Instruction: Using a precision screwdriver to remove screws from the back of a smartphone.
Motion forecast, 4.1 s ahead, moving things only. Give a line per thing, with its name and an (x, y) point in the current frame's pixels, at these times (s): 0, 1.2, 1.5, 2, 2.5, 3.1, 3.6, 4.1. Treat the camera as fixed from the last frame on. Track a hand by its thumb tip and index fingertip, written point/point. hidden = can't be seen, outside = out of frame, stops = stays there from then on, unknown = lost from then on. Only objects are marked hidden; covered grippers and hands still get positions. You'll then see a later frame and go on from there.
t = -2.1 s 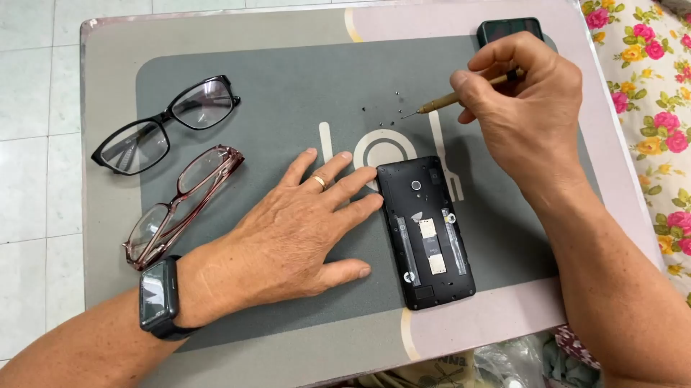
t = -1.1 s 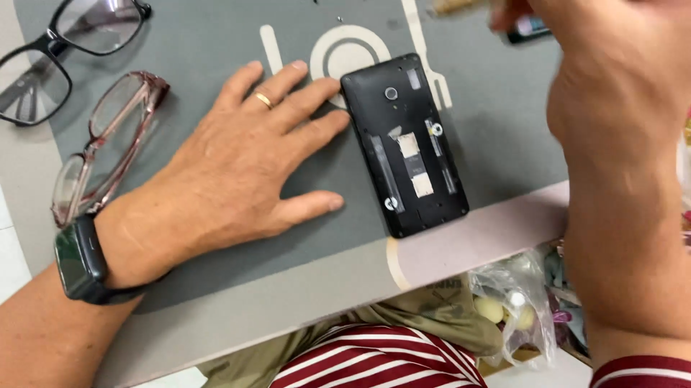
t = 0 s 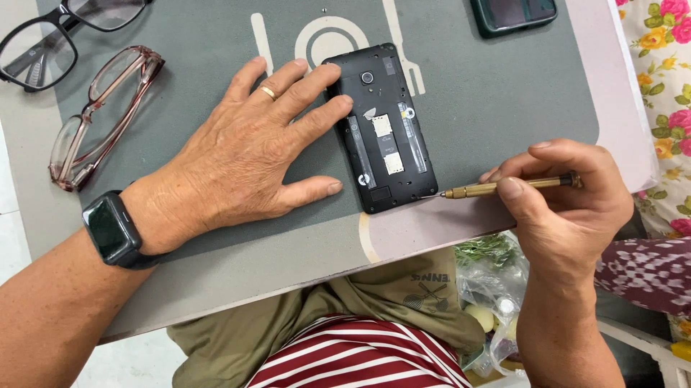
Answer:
gold precision screwdriver: (502, 188) (482, 209) (483, 214) (491, 202) (488, 200) hidden hidden (463, 206)
right hand: (501, 177)/(539, 153) (471, 213)/(439, 202) (449, 204)/(438, 190) (481, 188)/(502, 183) (471, 187)/(489, 181) (456, 204)/(422, 192) (440, 211)/(401, 206) (419, 191)/(418, 167)

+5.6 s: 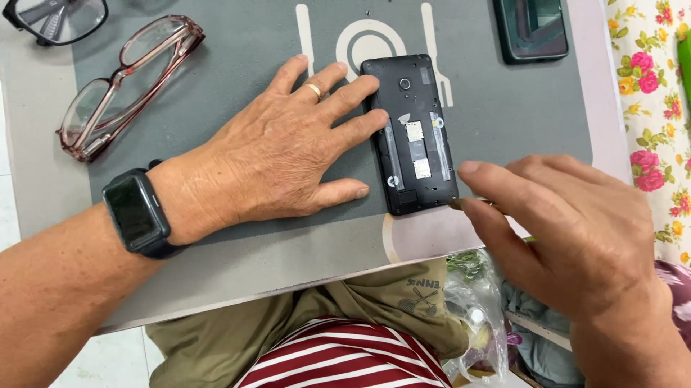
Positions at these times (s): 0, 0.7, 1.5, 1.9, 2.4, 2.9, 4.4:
gold precision screwdriver: (502, 206) (502, 216) (502, 227) (498, 216) stops
right hand: (462, 196)/(471, 167) (474, 231)/(438, 219) (501, 198)/(468, 180) (494, 190)/(476, 186) (465, 202)/(463, 183) (489, 210)/(465, 198) (504, 200)/(465, 193)

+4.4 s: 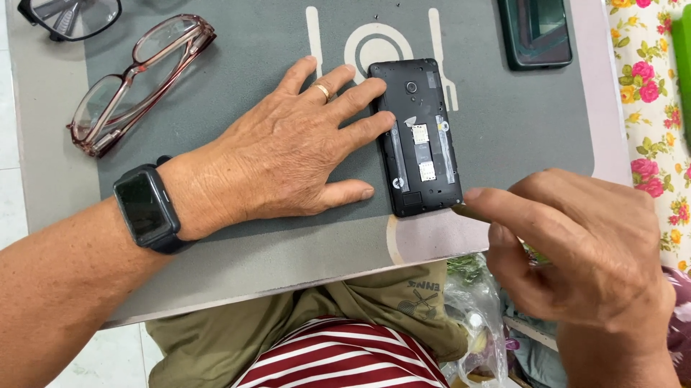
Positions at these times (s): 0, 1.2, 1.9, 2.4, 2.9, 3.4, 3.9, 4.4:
left hand: (367, 194)/(387, 117) (365, 196)/(385, 121) (366, 197)/(385, 121) (365, 197)/(385, 120) (375, 233)/(393, 133) (369, 244)/(394, 143) (359, 243)/(397, 153) (360, 248)/(414, 150)
right hand: (511, 203)/(472, 194) (478, 203)/(479, 187) (485, 220)/(461, 214) (470, 205)/(477, 186) (493, 206)/(470, 197) (486, 212)/(470, 204) (478, 203)/(488, 187) (474, 208)/(474, 187)

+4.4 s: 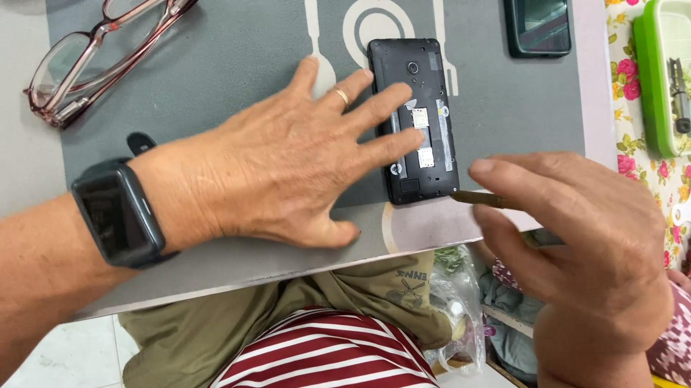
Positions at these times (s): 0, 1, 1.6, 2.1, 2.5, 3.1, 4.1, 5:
gold precision screwdriver: (505, 202) (511, 197) (514, 195) (514, 185) (511, 194) (515, 219) hidden (511, 198)
left hand: (355, 234)/(417, 132) (375, 242)/(418, 160) (374, 242)/(419, 158) unknown
right hand: (479, 194)/(482, 171) (484, 170)/(496, 158) (479, 170)/(494, 151) (495, 166)/(501, 141) (492, 186)/(493, 155) (500, 198)/(463, 178) (484, 189)/(462, 174) (472, 185)/(482, 159)

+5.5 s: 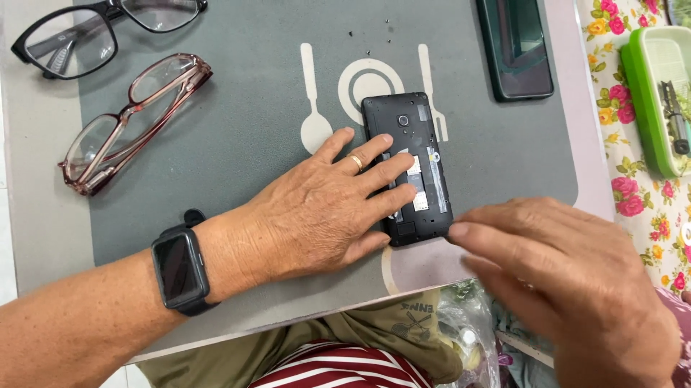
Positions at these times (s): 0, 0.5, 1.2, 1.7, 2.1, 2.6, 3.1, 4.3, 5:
gold precision screwdriver: (497, 252) (506, 251) (483, 252) (469, 252) (514, 230) (498, 231) (493, 261) (508, 253) (507, 250)
left hand: (386, 241)/(411, 187) (384, 240)/(410, 188) (388, 236)/(413, 186) (384, 240)/(410, 190) (382, 237)/(409, 188) (376, 238)/(401, 188) (373, 236)/(398, 188) (358, 223)/(387, 172) (360, 214)/(382, 159)
right hand: (468, 256)/(457, 228) (474, 252)/(471, 229) (492, 235)/(482, 212) (504, 293)/(455, 253) (496, 307)/(462, 224) (463, 210)/(472, 195) (480, 237)/(447, 229) (492, 253)/(471, 222) (473, 244)/(467, 215)

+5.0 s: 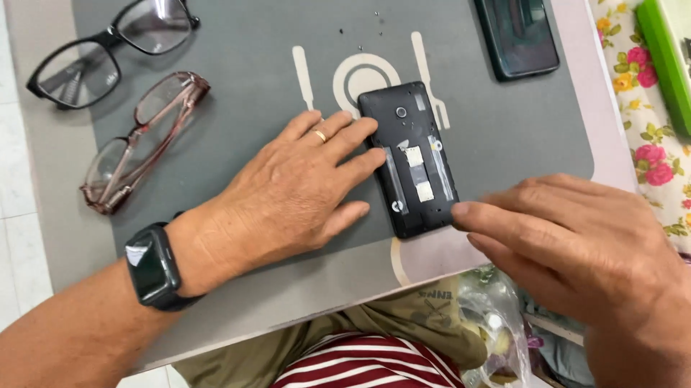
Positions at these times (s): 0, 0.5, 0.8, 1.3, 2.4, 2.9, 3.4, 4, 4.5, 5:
gold precision screwdriver: (507, 236) (507, 233) hidden hidden hidden hidden (510, 232) (513, 234) (471, 18) (449, 24)
right hand: (473, 232)/(463, 203) (469, 225)/(468, 204) (489, 240)/(457, 227) (492, 232)/(455, 225) (487, 236)/(466, 208) (496, 238)/(464, 224) (475, 223)/(479, 201) (493, 236)/(482, 211) (459, 10)/outside (441, 17)/outside

